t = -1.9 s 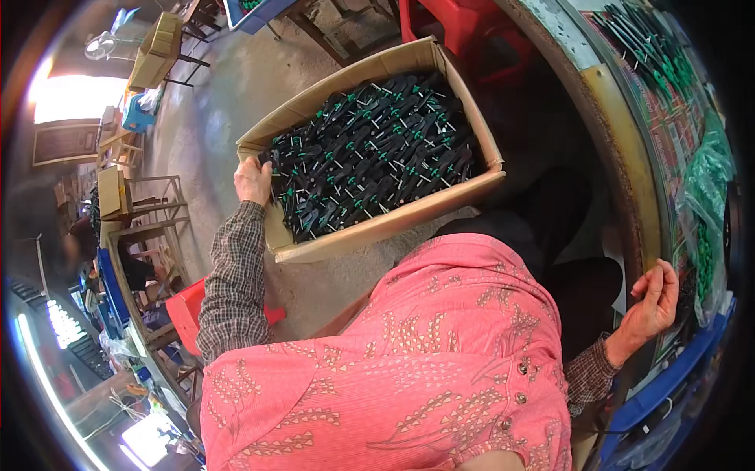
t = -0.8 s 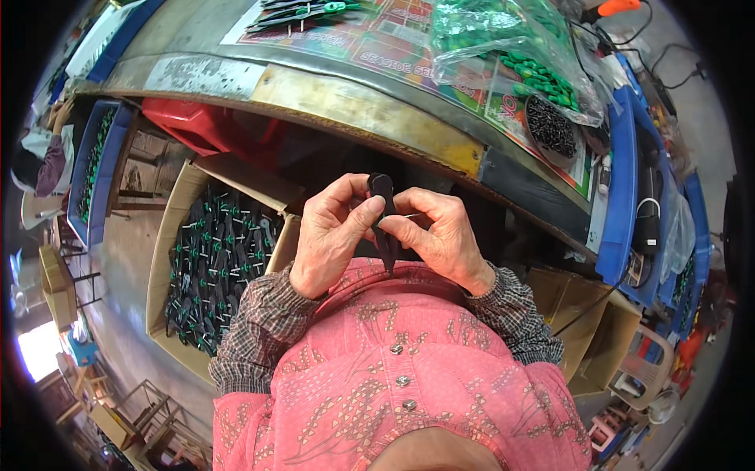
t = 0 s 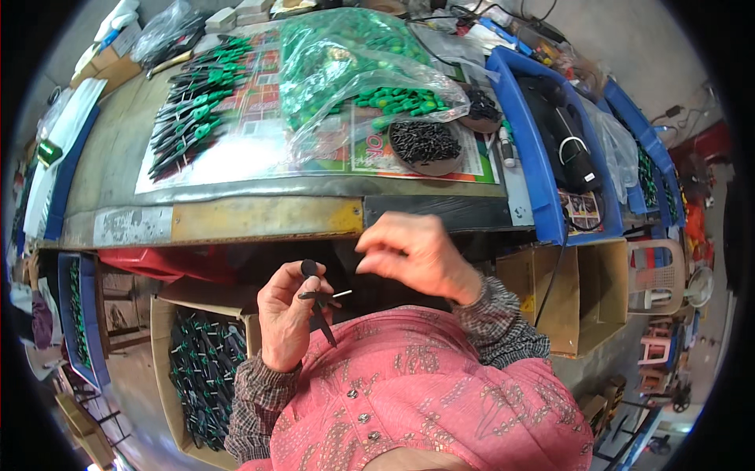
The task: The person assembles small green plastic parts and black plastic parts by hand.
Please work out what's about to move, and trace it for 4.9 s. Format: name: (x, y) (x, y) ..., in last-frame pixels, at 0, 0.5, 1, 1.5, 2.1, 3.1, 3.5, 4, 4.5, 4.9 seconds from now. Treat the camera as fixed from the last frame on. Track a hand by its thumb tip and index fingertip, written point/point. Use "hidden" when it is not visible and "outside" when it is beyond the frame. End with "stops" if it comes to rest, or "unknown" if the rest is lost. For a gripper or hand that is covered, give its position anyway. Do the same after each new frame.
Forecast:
black plastic clip with metal pin: (316, 300) (329, 292) (335, 291) (336, 294) (347, 306) (348, 299) (344, 307) (333, 298) stops
small wire spring: hidden hidden hidden hidden hidden hidden (337, 284) (331, 268) (328, 265) (326, 263)
left hand: (315, 280)/(321, 271) (331, 272)/(333, 264) (337, 271)/(340, 265) (337, 273)/(343, 266) (351, 290)/(352, 276) (346, 295)/(347, 285) (342, 290)/(345, 288) (332, 283)/(334, 283) (324, 282)/(333, 274) (324, 283)/(331, 275)
right hand: (365, 264)/(367, 249) (480, 125)/(484, 120) (472, 112)/(477, 107) (484, 112)/(485, 102) (358, 274)/(361, 269) (345, 276)/(351, 270) (342, 279)/(347, 272) (346, 305)/(348, 284) (337, 306)/(336, 293) (337, 297)/(341, 296)

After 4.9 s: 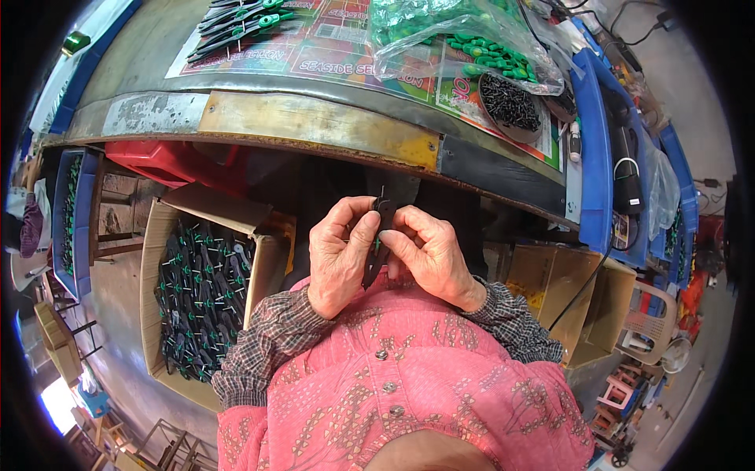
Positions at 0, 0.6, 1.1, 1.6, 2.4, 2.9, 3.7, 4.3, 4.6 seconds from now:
black plastic clip with metal pin: (377, 240) (377, 241) (382, 253) (378, 252) (368, 230) (371, 224) (371, 230) (374, 237) (379, 239)
green plastic connector: hidden hidden hidden hidden hidden hidden hidden (486, 61) (443, 153)
small wire spring: (382, 194) (383, 192) hidden hidden (380, 191) (382, 192) (384, 198) (387, 203) (398, 199)
left hand: (375, 216)/(383, 209) (376, 216)/(380, 207) (384, 232)/(390, 230) (385, 225)/(382, 226) (374, 211)/(373, 209) (374, 215)/(375, 210) (377, 220)/(376, 217) (378, 223)/(379, 219) (387, 223)/(389, 219)
right hand: (386, 236)/(388, 235) (382, 233)/(381, 234) (399, 204)/(390, 206) (392, 215)/(393, 212) (501, 60)/(503, 60) (489, 39)/(484, 37) (475, 40)/(480, 43) (498, 56)/(488, 54) (456, 145)/(445, 138)

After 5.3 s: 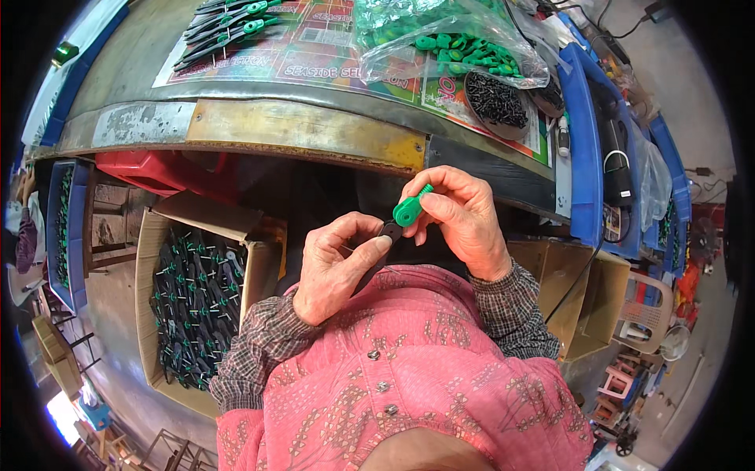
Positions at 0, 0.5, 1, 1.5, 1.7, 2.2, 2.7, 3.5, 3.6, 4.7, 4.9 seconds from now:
black plastic clip with metal pin: (377, 253) (384, 248) (375, 246) (373, 249) (376, 273) (377, 277) (379, 272) (367, 254) (367, 253) (355, 224) (357, 218)
green plastic connector: (410, 207) (413, 218) (406, 228) (403, 228) (401, 230) (396, 232) (395, 227) (382, 206) (382, 205) (364, 154) (368, 149)
left hand: (384, 243)/(387, 237) (388, 253)/(385, 243) (386, 250)/(385, 240) (390, 252)/(384, 240) (389, 250)/(387, 248) (389, 250)/(387, 252) (387, 245)/(386, 248) (377, 228)/(376, 225) (377, 227)/(376, 224) (362, 185)/(361, 177) (362, 182)/(362, 172)
right hand: (426, 195)/(411, 192) (424, 207)/(412, 205) (415, 220)/(403, 216) (409, 220)/(401, 217) (405, 217)/(397, 216) (403, 215)/(395, 220) (400, 213)/(392, 217) (499, 137)/(507, 119) (497, 137)/(505, 120) (406, 191)/(421, 178) (385, 186)/(405, 169)

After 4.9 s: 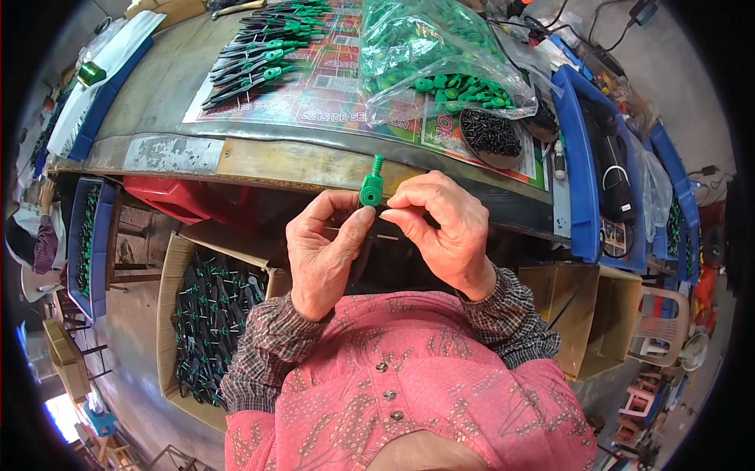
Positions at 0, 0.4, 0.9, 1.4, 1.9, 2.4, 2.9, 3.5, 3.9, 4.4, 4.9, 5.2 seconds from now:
black plastic clip with metal pin: (365, 244) (357, 232) (352, 227) (353, 223) (355, 220) (359, 222) (356, 213) (245, 89) (254, 38) hidden hidden hidden
green plastic connector: (373, 185) (375, 192) (372, 192) (367, 188) (368, 187) (372, 187) (382, 182) (271, 72) (277, 32) (283, 34) (283, 34) hidden
left hand: (368, 213)/(368, 205) (372, 222)/(368, 214) (365, 222)/(359, 205) (364, 217)/(358, 204) (363, 214)/(359, 207) (369, 213)/(367, 207) (368, 222)/(354, 190) (252, 99)/(249, 80) (257, 46)/(261, 32) (267, 41)/(269, 32) (264, 37)/(267, 28) (240, 95)/(246, 80)
right hand: (386, 215)/(401, 200) (378, 217)/(392, 203) (373, 215)/(387, 204) (367, 207)/(381, 201) (365, 201)/(375, 193) (367, 204)/(366, 197) (370, 198)/(377, 191) (385, 180)/(384, 180) (383, 189)/(384, 188) (383, 189)/(384, 188) (386, 187)/(388, 188) (391, 184)/(389, 184)

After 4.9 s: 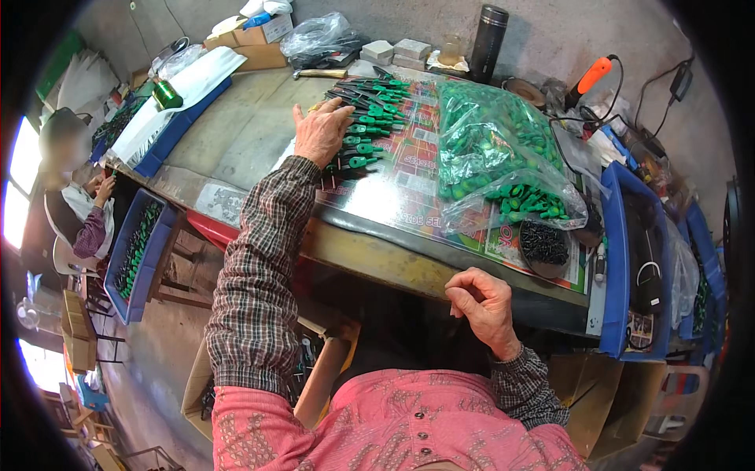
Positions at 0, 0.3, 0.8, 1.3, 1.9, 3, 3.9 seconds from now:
black plastic clip with metal pin: hidden hidden hidden hidden hidden (396, 328) (415, 333)
left hand: (348, 119)/(350, 109) (326, 180)/(333, 167) (191, 376)/(190, 371) (202, 414)/(198, 409) (201, 407)/(201, 404) (395, 350)/(384, 333) (412, 326)/(415, 319)
right hand: (449, 291)/(450, 291) (453, 288)/(452, 287) (470, 271)/(465, 267) (471, 266)/(466, 264) (472, 268)/(467, 266) (397, 344)/(396, 326) (412, 346)/(415, 331)

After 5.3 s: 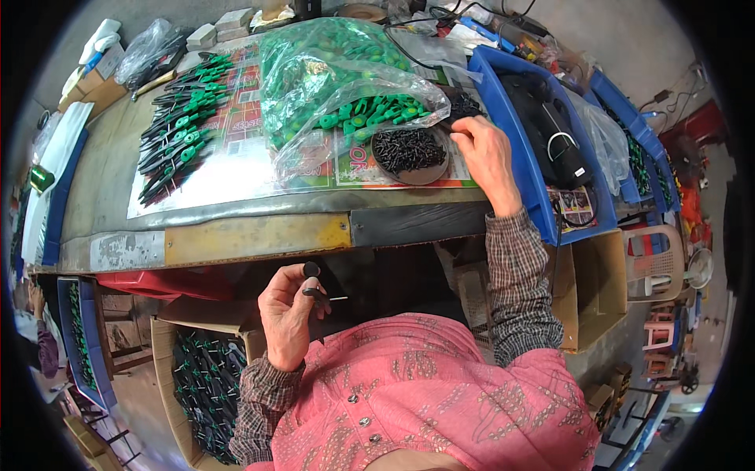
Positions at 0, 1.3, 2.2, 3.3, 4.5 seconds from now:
black plastic clip with metal pin: (316, 299) (326, 308) (330, 317) (334, 318) (339, 314)
left hand: (313, 279)/(315, 272) (325, 285)/(328, 279) (331, 302)/(332, 293) (338, 308)/(338, 299) (339, 305)/(340, 300)
right hand: (452, 137)/(454, 130) (459, 128)/(457, 122) (346, 280)/(339, 272) (341, 276)/(339, 279) (341, 289)/(343, 281)

